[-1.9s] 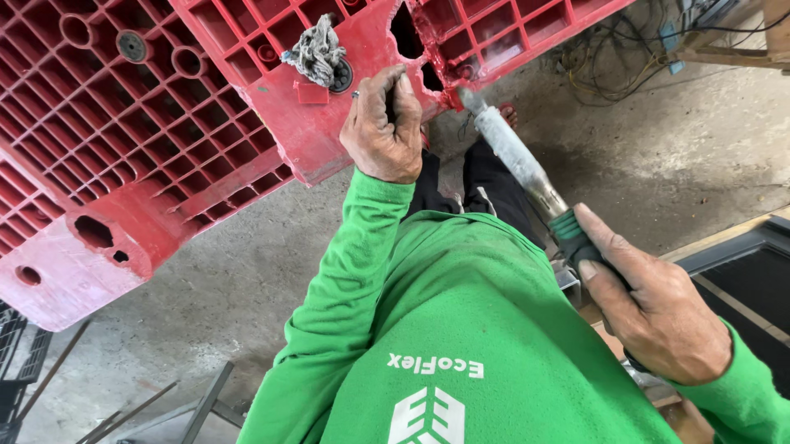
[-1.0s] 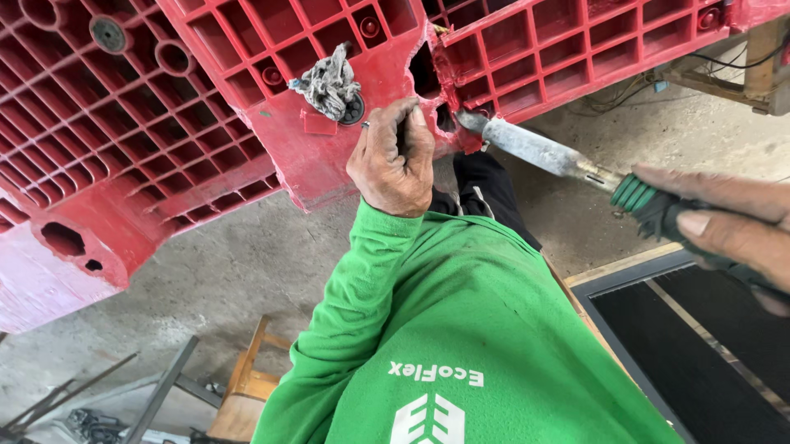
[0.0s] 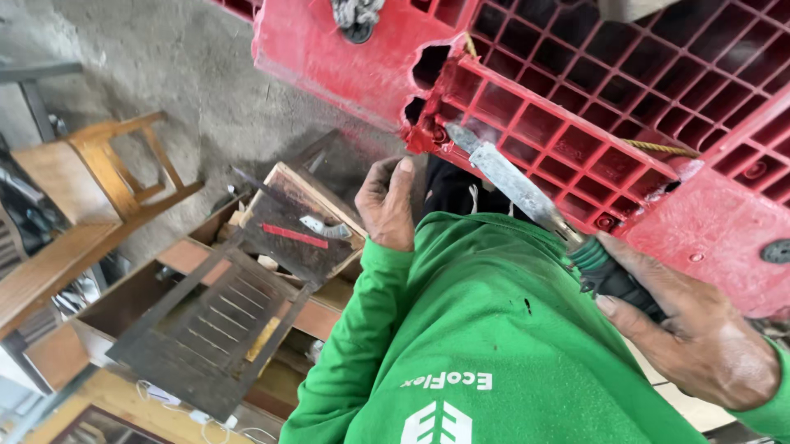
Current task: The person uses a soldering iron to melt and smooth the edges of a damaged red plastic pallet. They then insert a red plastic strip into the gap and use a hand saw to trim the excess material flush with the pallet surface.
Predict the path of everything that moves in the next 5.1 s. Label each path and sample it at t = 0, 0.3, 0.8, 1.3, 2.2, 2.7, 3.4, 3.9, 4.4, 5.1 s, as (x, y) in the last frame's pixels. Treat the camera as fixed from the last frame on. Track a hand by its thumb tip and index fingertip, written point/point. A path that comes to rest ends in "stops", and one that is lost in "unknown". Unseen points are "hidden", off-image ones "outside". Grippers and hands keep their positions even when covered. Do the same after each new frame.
soldering iron with green and black handle: (563, 231) (535, 239) (526, 207) (538, 182) (583, 210) (587, 212) (594, 232) (577, 229) (597, 210) (616, 194)
left hand: (405, 167)/(410, 169) (406, 163)/(413, 163) (407, 167)/(413, 164) (416, 171)/(420, 166) (420, 176)/(424, 172) stops
right hand: (605, 312)/(608, 241) (577, 313)/(572, 242) (570, 287)/(555, 213) (600, 234)/(557, 182) (665, 243)/(644, 215) (666, 233)/(631, 224) (691, 255)/(635, 245) (669, 238)/(608, 229) (681, 224)/(635, 228) (721, 201)/(694, 206)

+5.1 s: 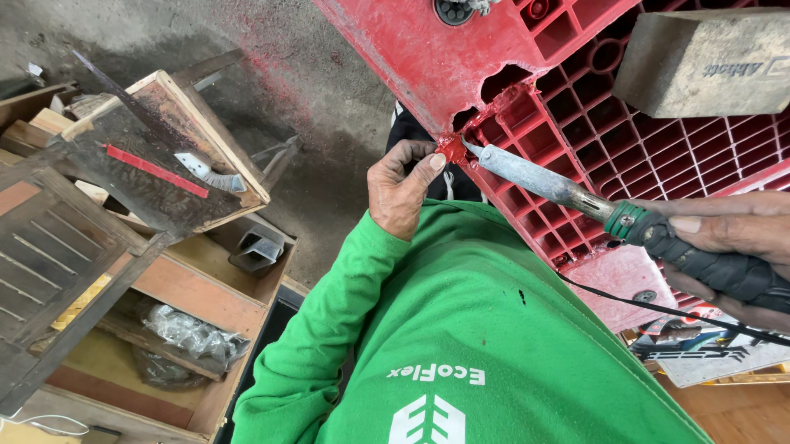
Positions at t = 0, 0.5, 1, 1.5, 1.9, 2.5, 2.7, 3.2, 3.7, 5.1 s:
soldering iron with green and black handle: (595, 208) (602, 210) (590, 217) (583, 223) (568, 259) (543, 260) (540, 257) (540, 256) (551, 261) (571, 253)
right hand: (683, 229)/(650, 228) (688, 229)/(643, 227) (674, 233)/(611, 228) (651, 251)/(594, 234) (597, 331)/(597, 271) (557, 325)/(563, 261) (555, 323)/(565, 265) (578, 319)/(568, 272) (591, 313)/(580, 279) (648, 281)/(605, 294)

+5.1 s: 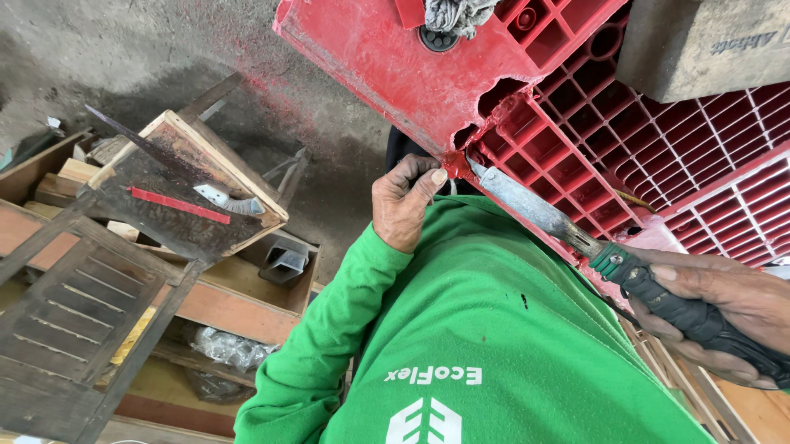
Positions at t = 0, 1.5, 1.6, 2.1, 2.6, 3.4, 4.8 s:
soldering iron with green and black handle: (585, 244) (557, 245) (556, 245) (549, 244) (554, 237) (561, 247) (586, 232)
right hand: (668, 267)/(624, 282) (577, 305)/(578, 241) (576, 303)/(576, 241) (569, 303)/(571, 241) (580, 295)/(580, 230) (619, 292)/(594, 265) (667, 248)/(634, 251)

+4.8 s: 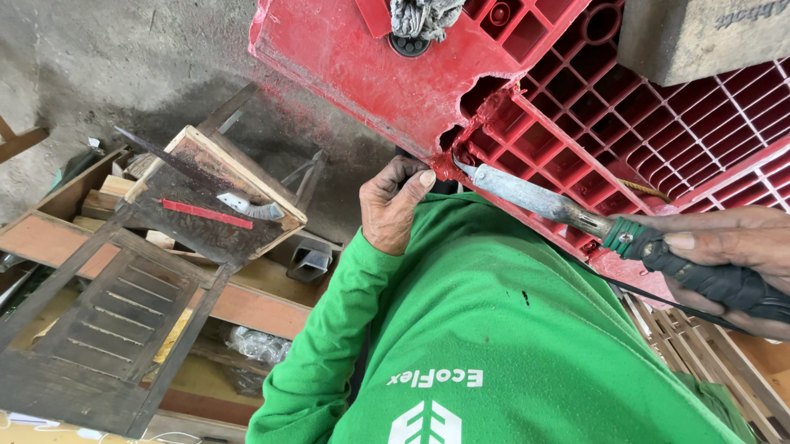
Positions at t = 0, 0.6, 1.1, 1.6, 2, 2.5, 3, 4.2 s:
soldering iron with green and black handle: (592, 224) (585, 244) (552, 256) (542, 253) (539, 248) (553, 235) (596, 202) (552, 229)
left hand: (429, 177)/(432, 173) (423, 170)/(425, 167) (422, 172)/(424, 170) (420, 172)/(422, 170) (420, 172)/(420, 170) (420, 170)/(421, 168) (423, 172)/(427, 170) (398, 165)/(395, 152)
right hand: (680, 244)/(646, 244) (629, 307)/(623, 257) (584, 327)/(577, 258) (561, 311)/(563, 254) (570, 313)/(567, 246) (601, 281)/(586, 248) (678, 222)/(638, 215) (586, 292)/(579, 230)

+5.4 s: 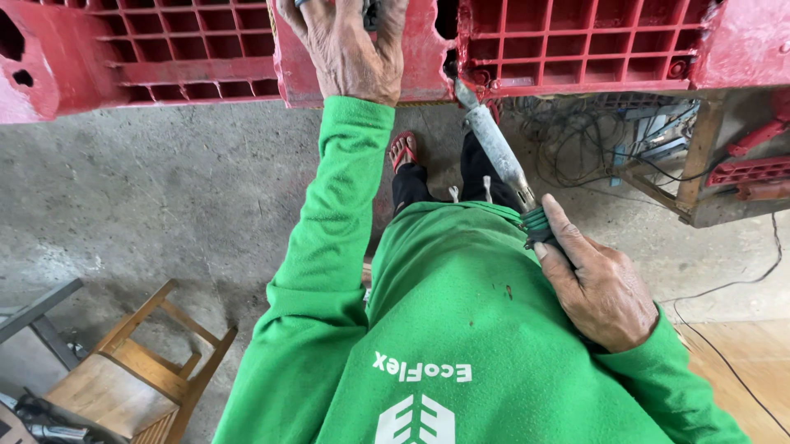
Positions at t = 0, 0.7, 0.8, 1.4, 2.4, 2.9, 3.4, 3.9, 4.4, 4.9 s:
soldering iron with green and black handle: (525, 197) (525, 202) (525, 198) (535, 189) (528, 179) (517, 160) (512, 170) (514, 180) (526, 183) (561, 176)
right hand: (541, 251)/(548, 195) (539, 257)/(546, 200) (540, 256)/(548, 199) (547, 245)/(559, 188) (545, 234)/(554, 178) (540, 215)/(542, 166) (540, 214)/(532, 175) (534, 252)/(544, 195) (553, 242)/(547, 189) (549, 245)/(590, 184)

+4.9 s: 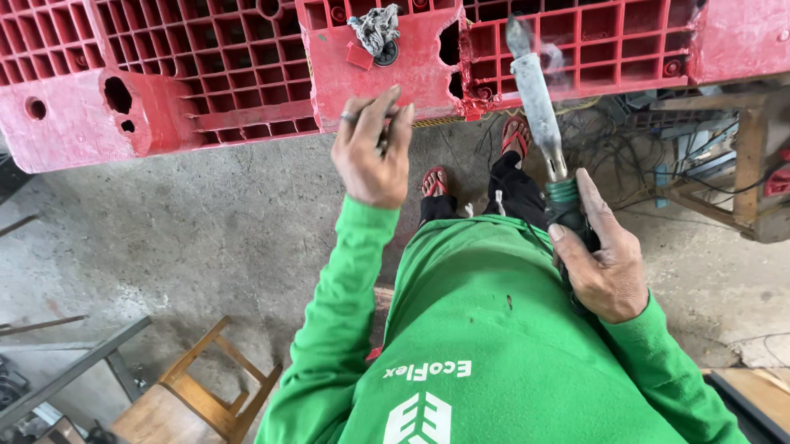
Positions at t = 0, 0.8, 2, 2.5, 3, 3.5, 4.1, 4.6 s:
soldering iron with green and black handle: (557, 168) (538, 184) (583, 137) (578, 148) (563, 169) (550, 157) (576, 150) (603, 142)
left hand: (407, 111)/(394, 91) (426, 62)/(421, 51) (430, 65)/(424, 57) (428, 67)/(423, 59) (429, 72)/(424, 66) (427, 70)/(423, 63) (417, 71)/(411, 59) (422, 77)/(418, 69)
right hand: (558, 231)/(585, 170) (559, 237)/(563, 187) (654, 160)/(623, 137) (635, 183)/(610, 144) (599, 218)/(591, 166) (588, 205)/(580, 159) (731, 175)/(771, 103) (608, 209)/(613, 163)

